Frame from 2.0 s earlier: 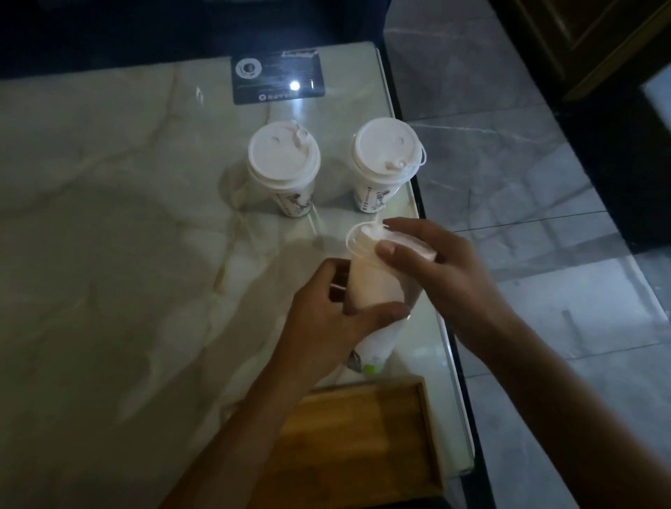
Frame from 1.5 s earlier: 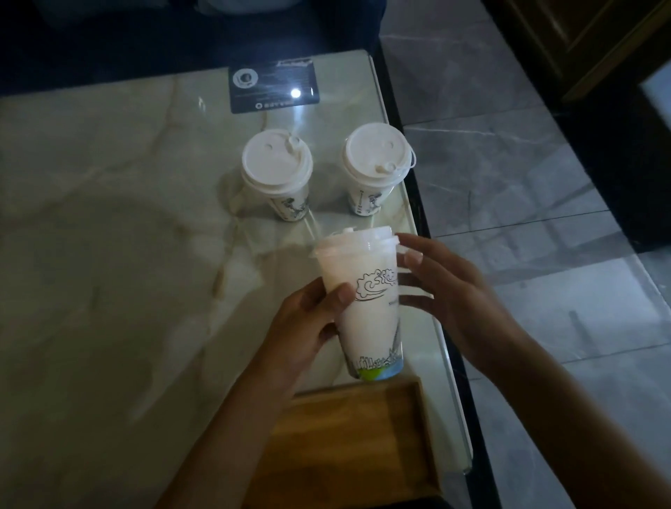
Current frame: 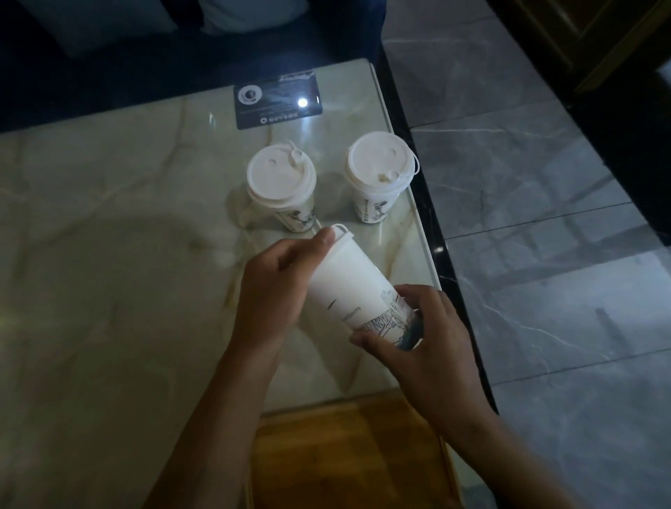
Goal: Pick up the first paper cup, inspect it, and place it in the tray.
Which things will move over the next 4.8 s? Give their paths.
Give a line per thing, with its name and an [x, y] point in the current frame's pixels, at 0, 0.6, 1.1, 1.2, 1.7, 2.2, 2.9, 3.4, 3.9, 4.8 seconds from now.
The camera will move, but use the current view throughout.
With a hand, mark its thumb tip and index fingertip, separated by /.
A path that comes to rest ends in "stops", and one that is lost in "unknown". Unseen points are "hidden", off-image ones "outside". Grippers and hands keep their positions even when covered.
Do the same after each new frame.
white lidded paper cup: [359, 289] [351, 275] [348, 290] [341, 293] [336, 293] [337, 302] [339, 288] [332, 284] [362, 268] [358, 280]
left hand: [324, 231]/[329, 248] [302, 234]/[316, 224] [312, 226]/[329, 231] [318, 220]/[330, 235] [311, 242]/[323, 233] [324, 235]/[341, 249] [317, 230]/[327, 212] [305, 240]/[317, 218] [306, 251]/[303, 216] [352, 296]/[334, 246]
right hand: [352, 343]/[388, 290] [387, 282]/[385, 277] [359, 341]/[371, 319] [341, 347]/[368, 321] [321, 349]/[353, 292] [340, 352]/[354, 317] [374, 314]/[349, 315] [342, 334]/[357, 302] [411, 295]/[405, 267] [337, 259]/[354, 218]

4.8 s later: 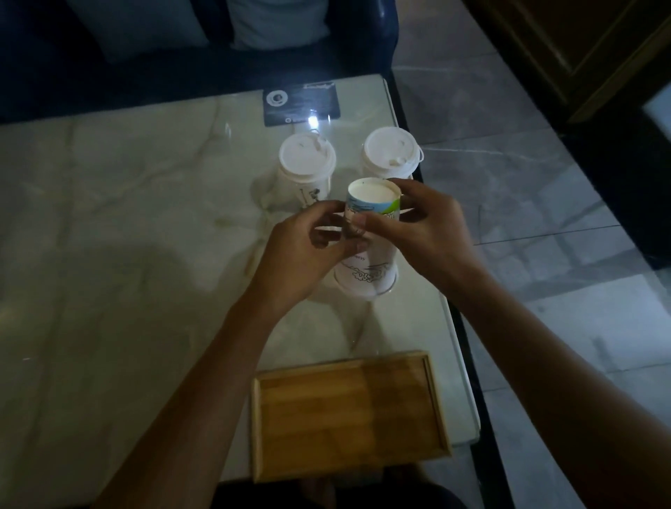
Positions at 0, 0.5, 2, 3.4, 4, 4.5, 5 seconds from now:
white lidded paper cup: [369, 239] [365, 277] [353, 255] [367, 232] [380, 252] [383, 242] [413, 247]
left hand: [365, 246]/[351, 209] [361, 278]/[346, 251] [324, 225]/[327, 208] [380, 259]/[359, 207] [389, 292]/[370, 232] unknown
right hand: [356, 213]/[370, 186] [342, 246]/[359, 225] [362, 311]/[374, 286] [373, 244]/[383, 207] [416, 220]/[395, 216] [398, 238]/[412, 184] [457, 203]/[444, 180]

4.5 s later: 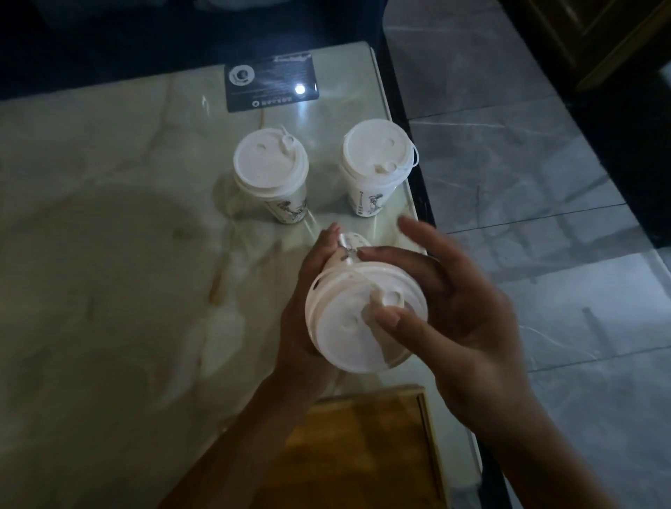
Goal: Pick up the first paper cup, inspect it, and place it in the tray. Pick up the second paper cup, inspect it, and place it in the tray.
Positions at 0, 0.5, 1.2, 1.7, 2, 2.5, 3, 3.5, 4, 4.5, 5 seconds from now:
white lidded paper cup: [362, 307] [402, 295] [402, 296] [402, 300] [370, 327] [261, 451] [265, 462] [266, 476] [253, 467] stops
white lidded paper cup: [275, 177] [275, 177] [275, 177] [275, 177] [275, 177] [275, 177] [275, 177] [275, 177] [275, 177] [278, 182] [258, 239]
right hand: [382, 305]/[402, 221] [466, 254]/[446, 212] [464, 215]/[424, 228] [431, 247]/[418, 256] [404, 311]/[395, 303] [243, 500]/[243, 471] outside/[234, 500] outside/[269, 434] [285, 261]/[325, 210] [258, 208]/[298, 159] [251, 223]/[282, 230]

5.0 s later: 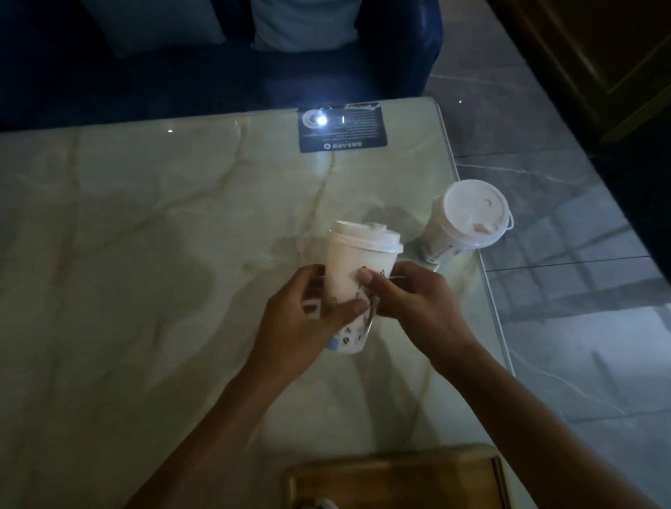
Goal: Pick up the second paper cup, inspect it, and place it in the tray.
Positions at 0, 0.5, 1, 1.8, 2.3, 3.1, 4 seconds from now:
white lidded paper cup: [356, 285] [340, 339] [336, 331] [330, 294] [336, 301] [339, 312] [339, 313]
left hand: [362, 303]/[339, 272] [344, 369]/[322, 314] [317, 370]/[306, 318] [324, 356]/[285, 307] [290, 334]/[319, 331] [295, 336]/[324, 329] [319, 340]/[327, 326]
right hand: [365, 274]/[369, 275] [373, 292]/[387, 255] [354, 272]/[359, 237] [366, 248]/[358, 230] [378, 260]/[358, 233] [377, 252]/[348, 252] [374, 248]/[342, 253]

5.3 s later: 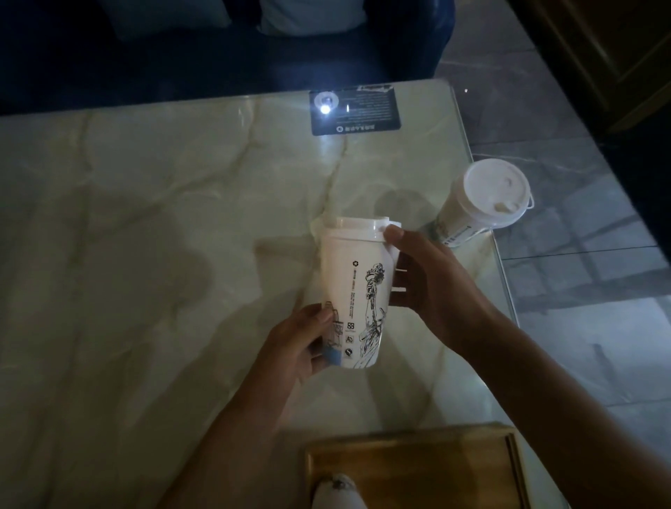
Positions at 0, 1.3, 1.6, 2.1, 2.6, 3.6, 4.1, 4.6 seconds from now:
white lidded paper cup: [359, 292] [373, 286] [371, 286] [359, 296] [359, 306] [369, 260] [362, 205] [354, 230]
left hand: [328, 317]/[341, 309] [344, 333]/[351, 316] [357, 345]/[348, 309] [377, 350]/[348, 288] [395, 317]/[326, 252] [335, 230]/[327, 217] [305, 252]/[338, 242] [311, 269]/[346, 268]
right hand: [386, 232]/[358, 244] [402, 226]/[371, 234] [398, 234]/[385, 226] [361, 300]/[377, 221] [387, 271]/[342, 271] [367, 265]/[365, 232] [334, 238]/[377, 177] [318, 239]/[363, 195]

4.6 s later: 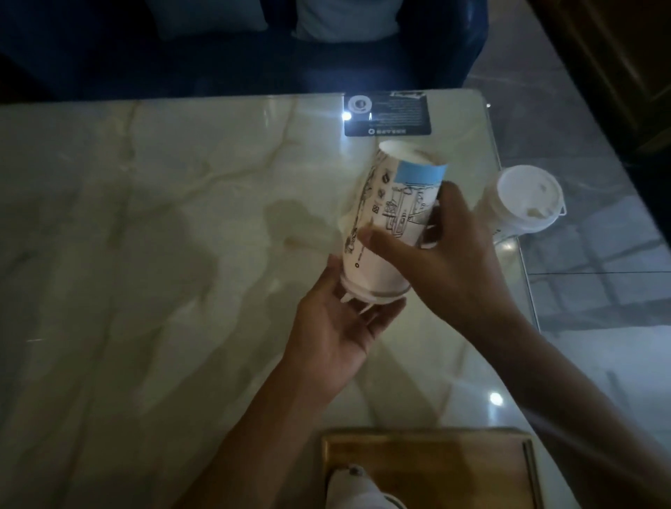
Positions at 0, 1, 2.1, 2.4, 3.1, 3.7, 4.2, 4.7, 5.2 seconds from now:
white lidded paper cup: [391, 222] [352, 269] [362, 252] [369, 247] [386, 254] [384, 275] [401, 310] [445, 362] [472, 411]
left hand: [346, 257]/[377, 261] [287, 241]/[303, 234] [396, 305]/[343, 211] [413, 302]/[345, 195] [428, 306]/[360, 207] [436, 318]/[376, 239] [449, 358]/[377, 271] [438, 350]/[405, 302] [470, 396]/[476, 383]
right hand: [360, 226]/[401, 189] [379, 323]/[379, 260] [428, 244]/[411, 251] [415, 235]/[403, 221] [422, 233]/[395, 237] [415, 239]/[397, 267] [433, 249]/[415, 282] [479, 308]/[473, 339] [506, 355]/[478, 338]

